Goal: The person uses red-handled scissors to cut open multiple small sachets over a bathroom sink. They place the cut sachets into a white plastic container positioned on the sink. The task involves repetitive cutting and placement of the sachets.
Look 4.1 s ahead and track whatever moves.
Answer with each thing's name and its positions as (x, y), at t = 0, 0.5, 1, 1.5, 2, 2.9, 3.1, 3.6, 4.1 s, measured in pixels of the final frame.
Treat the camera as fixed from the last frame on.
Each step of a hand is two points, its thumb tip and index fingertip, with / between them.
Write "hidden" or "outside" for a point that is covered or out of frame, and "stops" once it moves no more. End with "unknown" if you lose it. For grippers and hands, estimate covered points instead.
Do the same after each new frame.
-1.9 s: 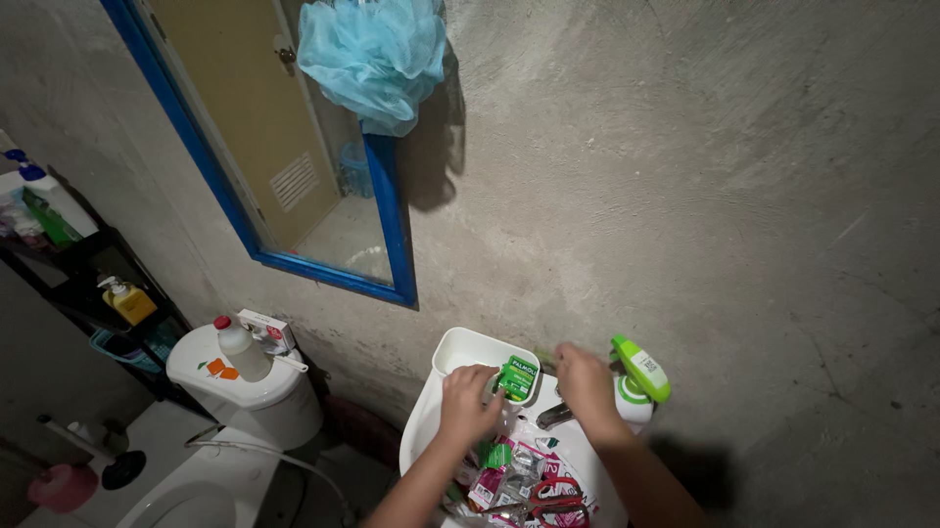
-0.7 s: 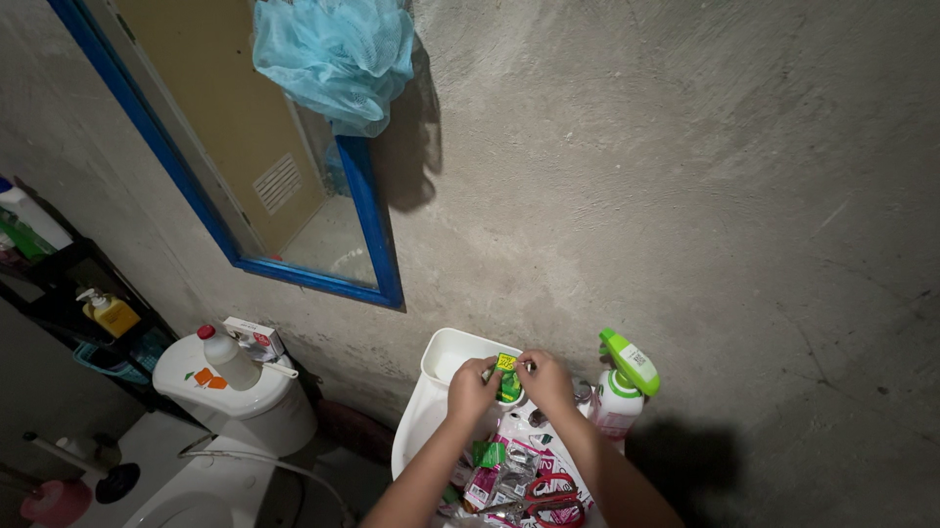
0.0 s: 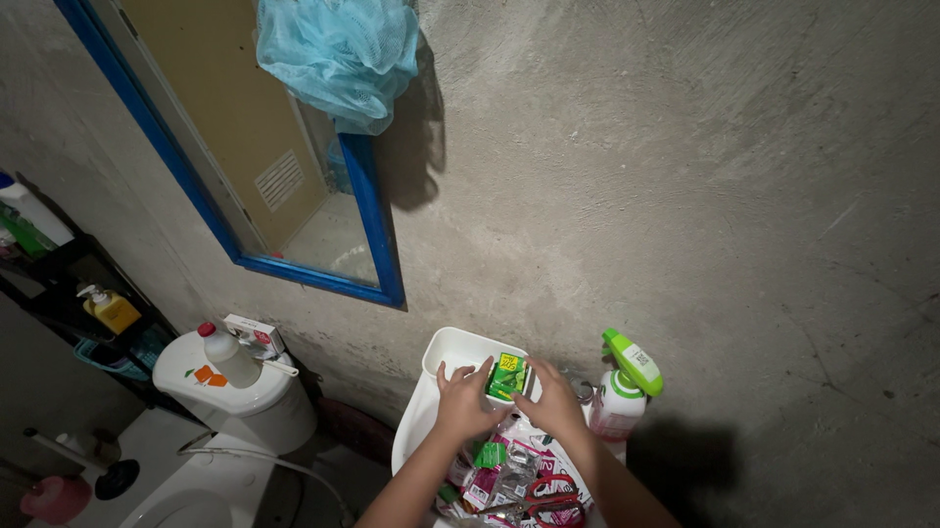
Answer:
left hand: (507, 412)/(489, 359) (506, 409)/(486, 351) (510, 408)/(487, 349) (512, 406)/(487, 347) (513, 406)/(494, 388) (506, 411)/(489, 389) (487, 417)/(477, 388) (474, 468)/(471, 445) (488, 467)/(483, 455)
right hand: (515, 396)/(528, 357) (513, 393)/(527, 356) (502, 388)/(516, 355) (505, 384)/(518, 351) (507, 374)/(520, 350) (527, 403)/(532, 368) (537, 456)/(540, 435) (522, 500)/(521, 474) (550, 428)/(558, 413)

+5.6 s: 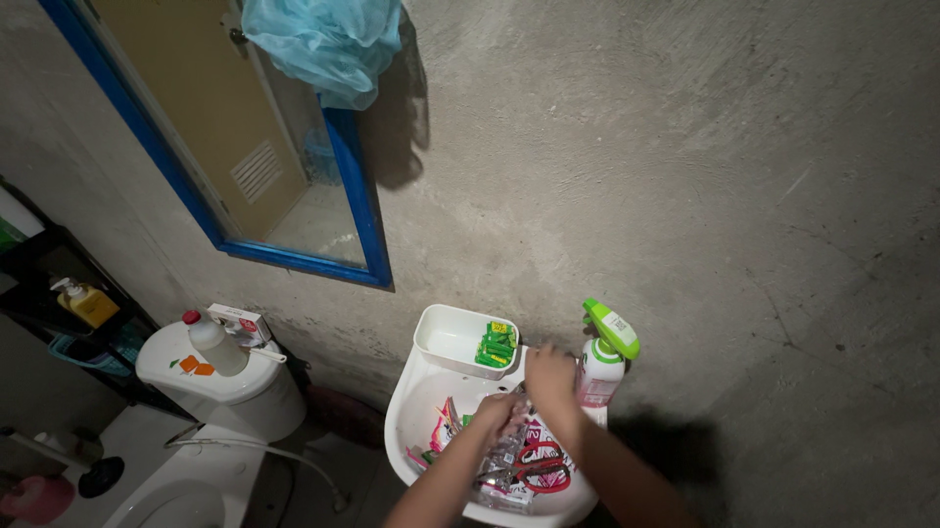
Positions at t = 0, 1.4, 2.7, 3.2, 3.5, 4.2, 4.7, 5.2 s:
red-handled scissors: (529, 468) (529, 468) (529, 468) (529, 468) (529, 468) (529, 468) (518, 448) (539, 453)
white Dove sachet: hidden (513, 485) (509, 442) (519, 440) (515, 443) (496, 439) (477, 427) (463, 423)
left hand: (523, 394)/(526, 402) (514, 442)/(497, 432) (519, 400)/(523, 407) (522, 404)/(517, 398) (517, 416)/(522, 404) (496, 426)/(498, 396) (473, 418)/(479, 395) (469, 413)/(471, 386)
right hand: (537, 363)/(540, 359) (503, 409)/(500, 406) (512, 394)/(506, 394) (540, 399)/(542, 384) (546, 362)/(548, 353) (550, 367)/(554, 367) (517, 462)/(514, 456) (555, 487)/(542, 469)

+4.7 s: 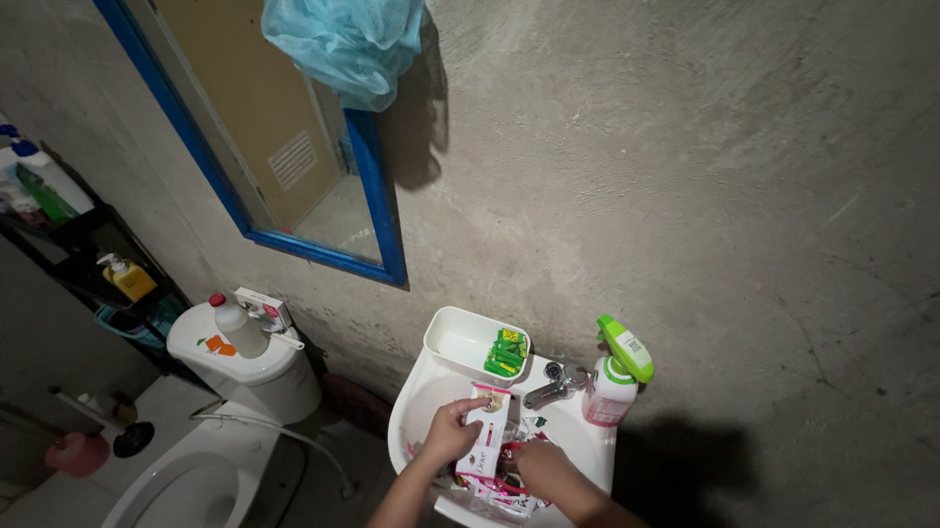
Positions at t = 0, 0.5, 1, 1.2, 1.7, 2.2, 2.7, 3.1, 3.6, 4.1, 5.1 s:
red-handled scissors: (513, 472) (533, 486) (560, 454) (557, 458) (555, 456) (552, 456) (547, 455) stops
white Dove sachet: (483, 436) (470, 430) (477, 434) (483, 439) (490, 440) (490, 440) (492, 444) (491, 450) (491, 457) (490, 462) (491, 466)
left hand: (480, 427)/(488, 404) (476, 421)/(480, 394) (482, 421)/(487, 392) (492, 426)/(499, 394) (500, 434)/(509, 401) (499, 434)/(510, 402) (500, 437)/(511, 403) (502, 442)/(517, 406) (506, 445)/(519, 409) (491, 444)/(515, 418) (491, 452)/(516, 419)
right hand: (523, 475)/(520, 468) (560, 506)/(547, 485) (565, 479)/(560, 474) (559, 480)/(551, 474) (558, 478)/(555, 475) (555, 480)/(559, 478) (549, 473)/(550, 478) (544, 471)/(551, 477) (541, 476)/(542, 480) (539, 474)/(544, 484) (544, 482)/(547, 485)

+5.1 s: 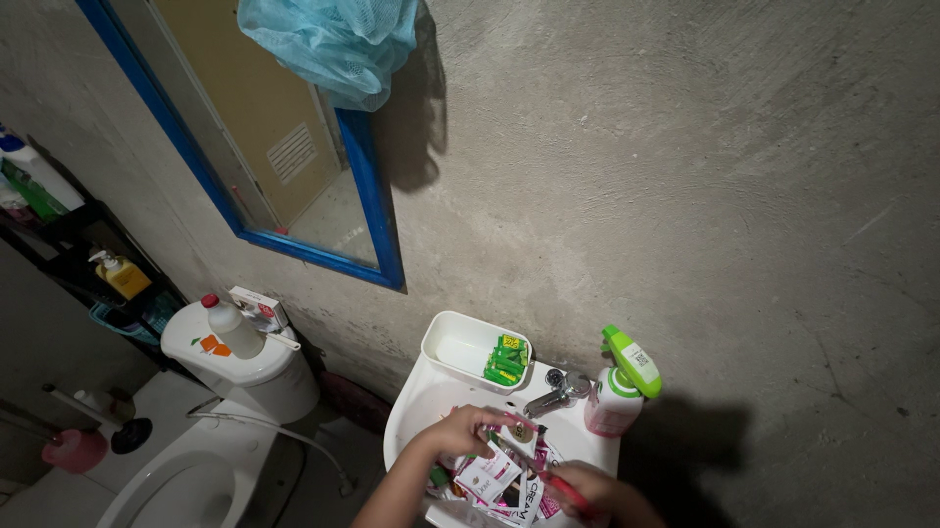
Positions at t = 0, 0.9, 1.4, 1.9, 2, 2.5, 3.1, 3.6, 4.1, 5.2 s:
red-handled scissors: (543, 474) (535, 433) (549, 440) (549, 460) (550, 461) (553, 461) (552, 461) (551, 464) stops
white Dove sachet: (489, 475) (490, 454) (483, 412) (485, 407) (488, 407) (492, 408) (498, 413) (504, 418) (507, 423) (516, 434)
left hand: (490, 460)/(516, 426) (491, 429)/(483, 419) (481, 429)/(488, 397) (482, 421)/(491, 387) (483, 423)/(493, 388) (486, 425)/(500, 388) (495, 430)/(507, 392) (499, 437)/(513, 398) (492, 430)/(507, 400) (502, 444)/(522, 407)
right hand: (543, 491)/(547, 493) (509, 439)/(528, 438) (534, 447)/(541, 435) (545, 481)/(548, 466) (546, 481)/(547, 468) (550, 478)/(555, 474) (546, 473)/(555, 474) (548, 478)/(552, 478) (546, 476)/(547, 473) (542, 478)/(542, 475)

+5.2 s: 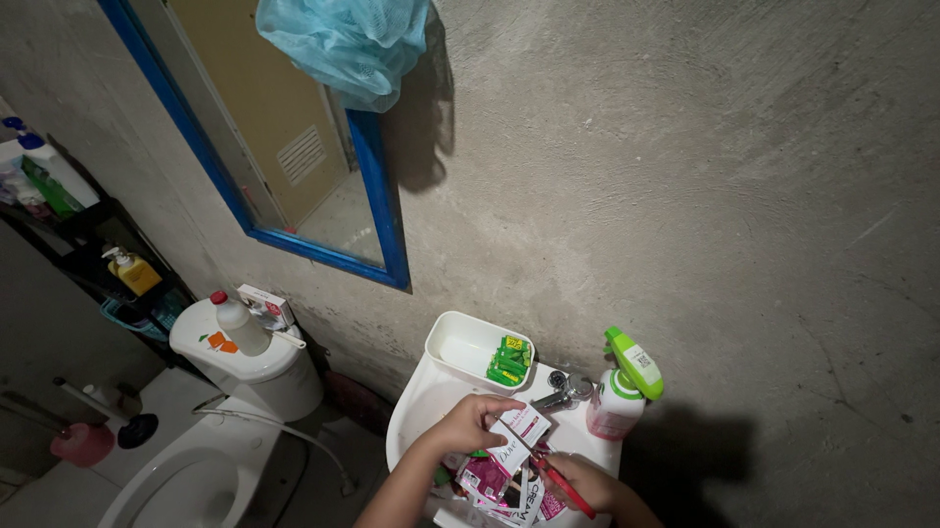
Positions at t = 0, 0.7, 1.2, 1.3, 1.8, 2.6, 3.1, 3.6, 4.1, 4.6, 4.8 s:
red-handled scissors: (546, 468) (545, 471) (552, 471) (552, 469) (555, 464) (556, 484) (538, 492) (547, 501) stops
white Dove sachet: (517, 436) (517, 440) (502, 445) (492, 434) (485, 428) hidden hidden (504, 419) (499, 432) stops
green sachet: (480, 449) (480, 449) (480, 449) (480, 449) (480, 449) hidden hidden (497, 443) (496, 483) stops
left hand: (503, 445)/(524, 408) (503, 453)/(526, 412) (483, 457)/(506, 419) (480, 447)/(502, 412) (471, 417)/(489, 402) (494, 445)/(499, 427) (482, 435)/(493, 421) (501, 446)/(519, 414) (505, 457)/(523, 417) (500, 433)/(501, 396) (497, 418)/(508, 399)
right hand: (543, 480)/(543, 477) (540, 482)/(546, 482) (551, 487)/(558, 492) (546, 471)/(552, 487) (553, 468)/(548, 475) (566, 508)/(577, 498) (546, 511)/(549, 487) (525, 438)/(527, 416) (513, 435)/(510, 426) (490, 473)/(504, 401) (491, 461)/(505, 402)

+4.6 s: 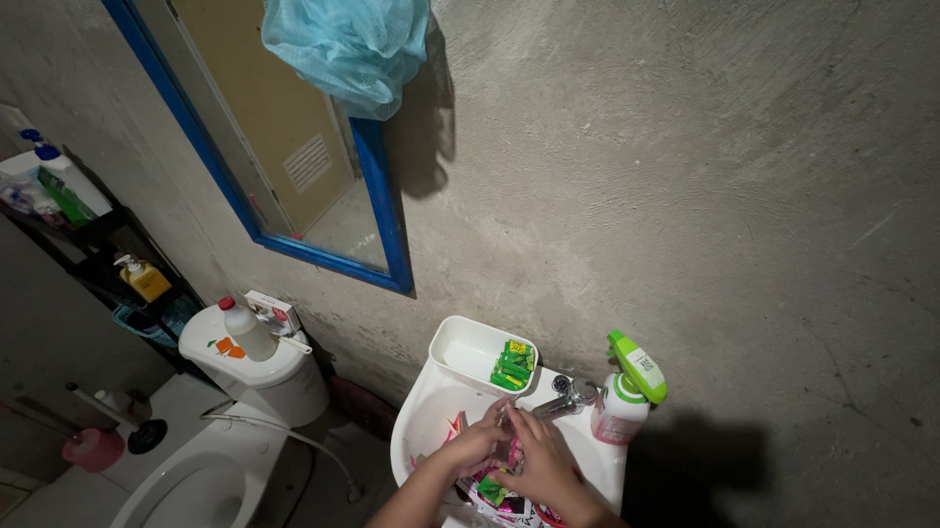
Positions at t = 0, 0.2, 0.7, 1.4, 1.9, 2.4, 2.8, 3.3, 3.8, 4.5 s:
red-handled scissors: (546, 513) (546, 513) (546, 513) (546, 513) (546, 513) (546, 513) (572, 449) (546, 456) stops
white Dove sachet: (508, 437) (506, 438) (487, 345) hidden hidden (479, 360) stops
left hand: (506, 436)/(508, 399) (503, 421)/(514, 402) (500, 351)/(473, 336) (499, 357)/(475, 337) (494, 361)/(476, 337) (499, 446)/(496, 424) (509, 508)/(504, 460) (486, 509)/(497, 470) (485, 506)/(490, 484) (490, 457)/(491, 455)
right hand: (495, 475)/(509, 404) (497, 463)/(510, 405) (506, 458)/(519, 420) (513, 416)/(521, 397) (517, 448)/(517, 434) (533, 507)/(525, 482) (528, 471)/(526, 455) (539, 522)/(521, 502) (524, 507)/(523, 499) (538, 497)/(539, 494)

